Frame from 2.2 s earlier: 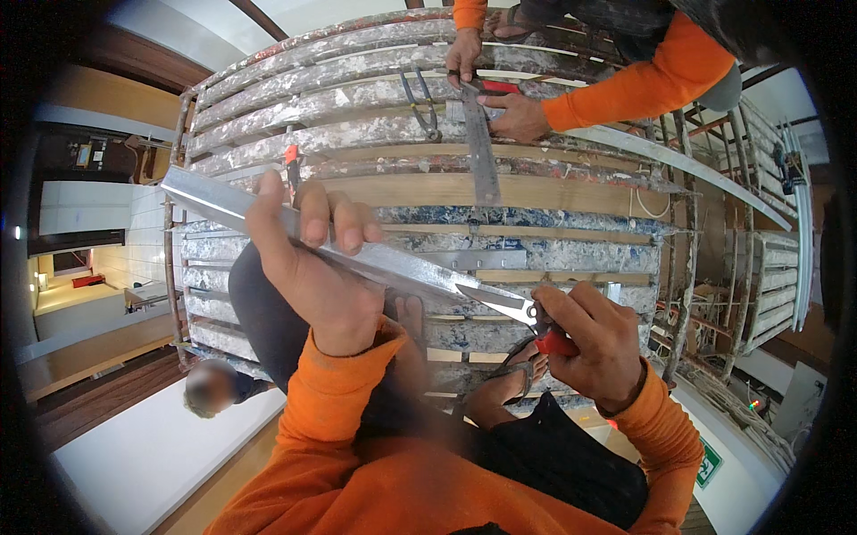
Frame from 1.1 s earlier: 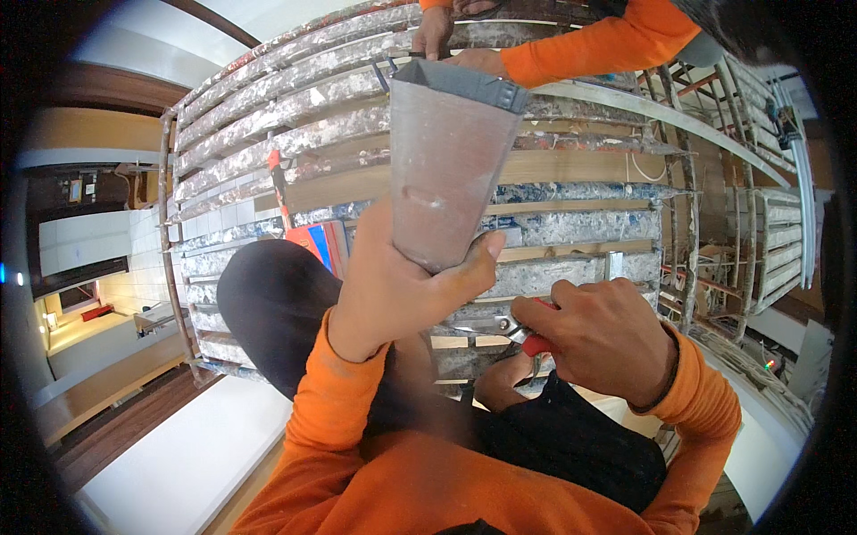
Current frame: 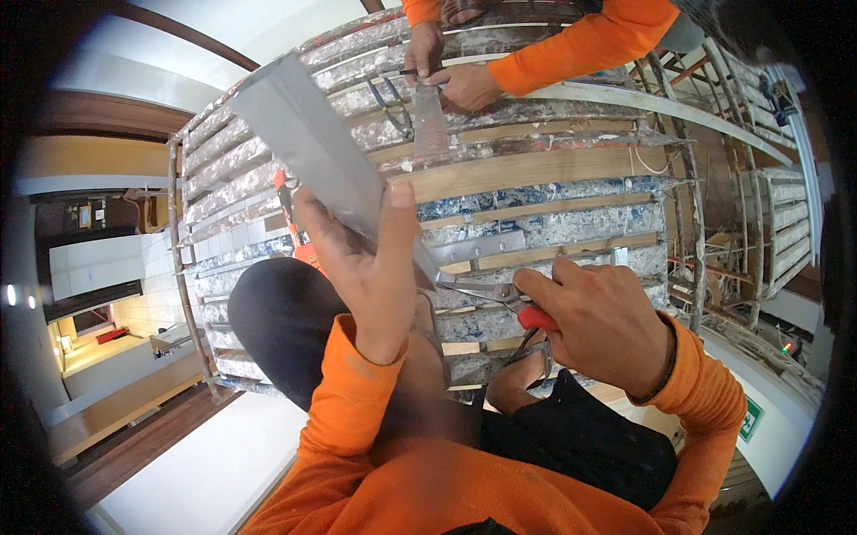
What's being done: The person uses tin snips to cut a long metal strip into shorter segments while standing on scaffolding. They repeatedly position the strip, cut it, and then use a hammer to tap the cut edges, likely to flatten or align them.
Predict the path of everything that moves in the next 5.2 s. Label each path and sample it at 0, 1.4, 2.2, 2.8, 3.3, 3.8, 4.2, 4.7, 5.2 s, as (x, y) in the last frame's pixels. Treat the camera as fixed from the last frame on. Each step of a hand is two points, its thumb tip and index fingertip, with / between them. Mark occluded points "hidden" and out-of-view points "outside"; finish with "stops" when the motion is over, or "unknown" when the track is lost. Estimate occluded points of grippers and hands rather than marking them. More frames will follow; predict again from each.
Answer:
short silver metal channel: (341, 174) (307, 254) (310, 256) (319, 255) (309, 257) (307, 253) (308, 250) (286, 240) (432, 237)
red-handled tin snips: (516, 297) (549, 308) (562, 267) (547, 276) (541, 278) (541, 273) (543, 275) (542, 304) (552, 320)
left hand: (381, 183)/(345, 167) (211, 234)/(255, 135) (222, 241)/(256, 213) (227, 240)/(271, 225) (215, 251)/(266, 219) (220, 247)/(274, 211) (220, 242)/(274, 209) (207, 226)/(291, 201) (407, 165)/(468, 220)
right hand: (542, 329)/(539, 294) (569, 315)/(537, 263) (593, 292)/(555, 228) (574, 292)/(541, 236) (570, 296)/(532, 240) (568, 305)/(530, 239) (568, 308)/(532, 245) (570, 321)/(535, 271) (585, 324)/(554, 305)

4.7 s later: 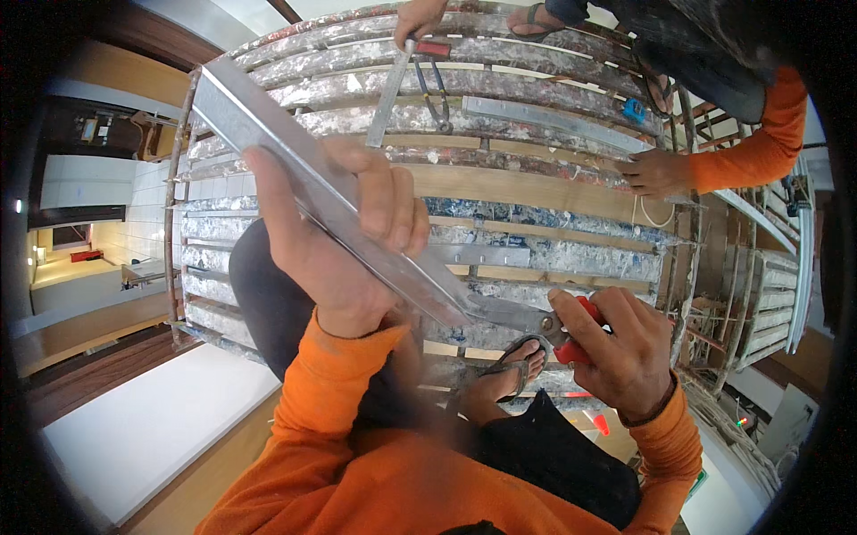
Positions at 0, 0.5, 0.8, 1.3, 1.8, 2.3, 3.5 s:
short silver metal channel: (335, 201) (469, 237) (490, 281) (479, 259) (368, 218) (364, 209) (389, 205)
red-handled tin snips: (553, 325) (553, 342) (551, 364) (541, 361) (571, 291) (555, 300) (546, 296)
left hand: (243, 162)/(355, 160) (469, 159)/(505, 228) (505, 210)/(517, 268) (473, 193)/(493, 244) (291, 156)/(344, 163) (309, 145)/(347, 160) (346, 146)/(371, 141)
right hand: (572, 347)/(558, 293) (581, 352)/(559, 328) (584, 369)/(553, 351) (572, 366)/(541, 341) (572, 320)/(563, 280) (546, 328)/(542, 277) (547, 316)/(540, 276)

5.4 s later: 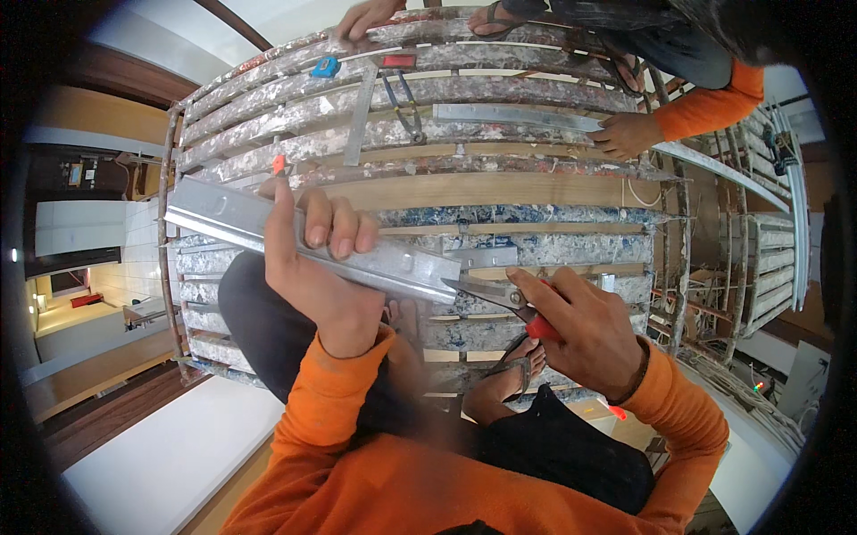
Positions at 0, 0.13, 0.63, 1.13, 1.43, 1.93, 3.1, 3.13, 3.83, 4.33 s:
short silver metal channel: (315, 245) (316, 238) (319, 236) (312, 230) (360, 226) (310, 243) (309, 255) (309, 253) (366, 255) (345, 224)
left hand: (278, 185)/(294, 191) (280, 184)/(296, 192) (279, 182)/(283, 172) (308, 183)/(320, 170) (439, 238)/(435, 213) (263, 199)/(279, 178) (249, 214)/(253, 186) (250, 213)/(255, 184) (375, 212)/(394, 183) (302, 176)/(320, 159)
right hand: (542, 325)/(519, 271) (536, 318)/(515, 265) (541, 314)/(517, 261) (549, 321)/(539, 284) (545, 323)/(547, 301) (536, 321)/(516, 273) (546, 326)/(533, 284) (547, 325)/(533, 286) (559, 316)/(552, 289) (564, 312)/(547, 280)

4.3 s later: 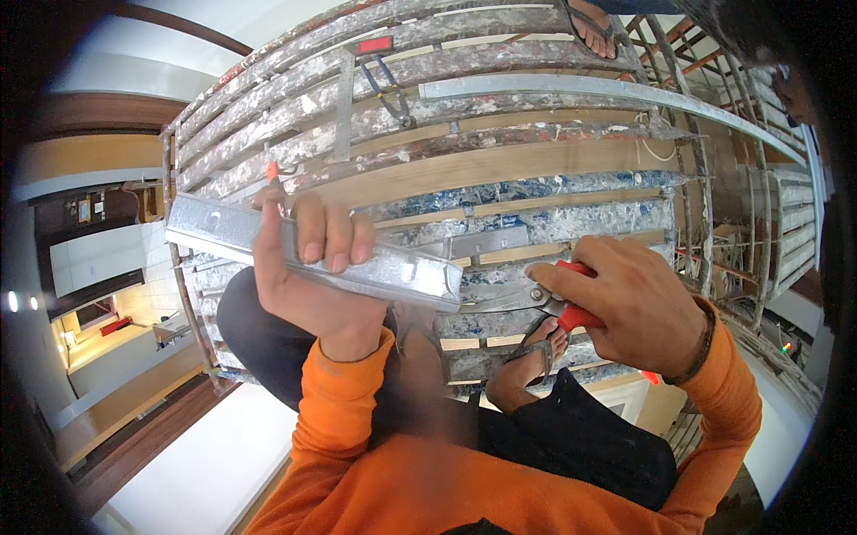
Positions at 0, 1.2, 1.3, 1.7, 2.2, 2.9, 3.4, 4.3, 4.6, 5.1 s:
short silver metal channel: (315, 254) (291, 276) (290, 276) (283, 274) (309, 298) (311, 310) (339, 206) (195, 231) (240, 201) (243, 206)
red-handled tin snips: (541, 297) (526, 309) (521, 306) (512, 294) (496, 284) (518, 264) (497, 266) (585, 193) (623, 157) (639, 145)
left hand: (262, 211)/(273, 192) (213, 255)/(230, 253) (216, 258)/(232, 253) (231, 252)/(236, 227) (348, 263)/(322, 242) (369, 256)/(338, 242) (387, 179)/(371, 172) (128, 214)/(173, 173) (178, 161)/(222, 160) (198, 173)/(237, 160)
right hand: (574, 314)/(552, 282) (542, 336)/(513, 282) (542, 335)/(516, 286) (531, 316)/(524, 284) (536, 300)/(529, 269) (553, 291)/(553, 272) (528, 277)/(510, 243) (598, 196)/(561, 186) (643, 147)/(604, 132) (663, 92)/(626, 70)

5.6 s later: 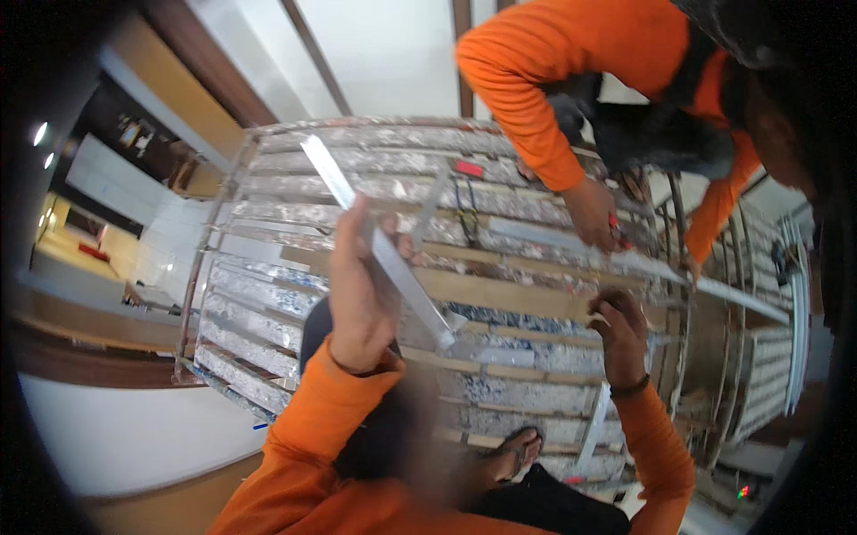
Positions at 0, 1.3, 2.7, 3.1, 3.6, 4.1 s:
short silver metal channel: (379, 243) (475, 309) (131, 378) (145, 410) (176, 378) (268, 300)
dark metal pincers: (467, 217) (467, 217) (467, 217) (467, 217) (468, 219) (397, 292)
left hand: (354, 198)/(375, 208) (487, 289)/(493, 271) (98, 360)/(118, 326) (148, 393)/(125, 367) (210, 379)/(193, 365) (314, 323)/(309, 294)
right hand: (608, 306)/(603, 293) (493, 387)/(490, 361) (473, 273)/(469, 261) (486, 219)/(473, 215) (484, 211)/(475, 209) (425, 291)/(421, 280)

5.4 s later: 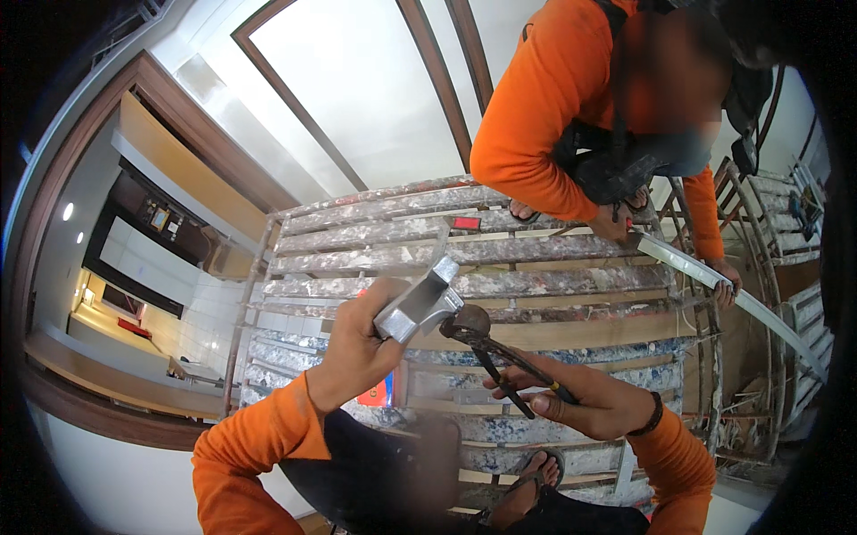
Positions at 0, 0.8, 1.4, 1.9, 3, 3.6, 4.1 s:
short silver metal channel: (418, 305) (415, 307) (397, 323) (412, 301) (384, 326) (393, 321) (401, 322)
dark metal pincers: (495, 354) (489, 353) (470, 370) (458, 358) (457, 375) stops
left hand: (407, 324)/(416, 296) (407, 323)/(407, 299) (399, 334)/(398, 308) (421, 317)/(420, 294) (394, 323)/(390, 299) (409, 321)/(404, 298) (411, 327)/(409, 300)
right hand: (534, 402)/(501, 349) (510, 403)/(478, 390) (494, 424)/(473, 421) (462, 417)/(446, 382) (496, 426)/(467, 390) (495, 418)/(479, 408) (484, 421)/(466, 408)

